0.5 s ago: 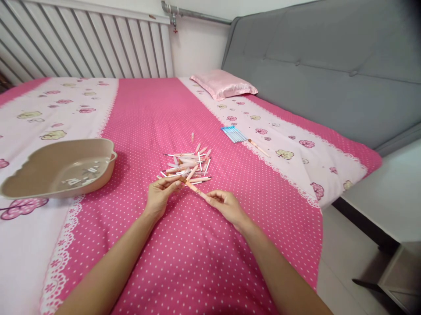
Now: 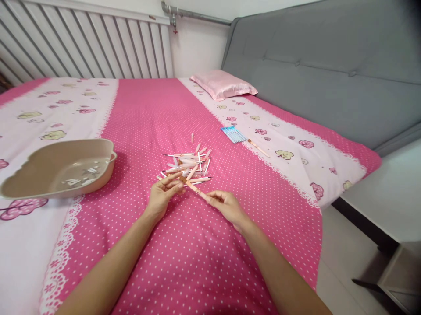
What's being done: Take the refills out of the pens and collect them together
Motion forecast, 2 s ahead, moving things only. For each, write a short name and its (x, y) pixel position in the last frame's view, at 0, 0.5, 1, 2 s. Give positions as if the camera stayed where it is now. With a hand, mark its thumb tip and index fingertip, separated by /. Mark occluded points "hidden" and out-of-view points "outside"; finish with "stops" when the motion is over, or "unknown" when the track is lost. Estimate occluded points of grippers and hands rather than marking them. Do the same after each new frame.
left hand: (185, 185)/(183, 174) (191, 192)/(192, 192) (186, 185)/(187, 186) (193, 192)/(192, 188)
right hand: (205, 199)/(202, 199) (204, 200)/(199, 199) (206, 199)/(205, 195) (210, 194)/(209, 193)

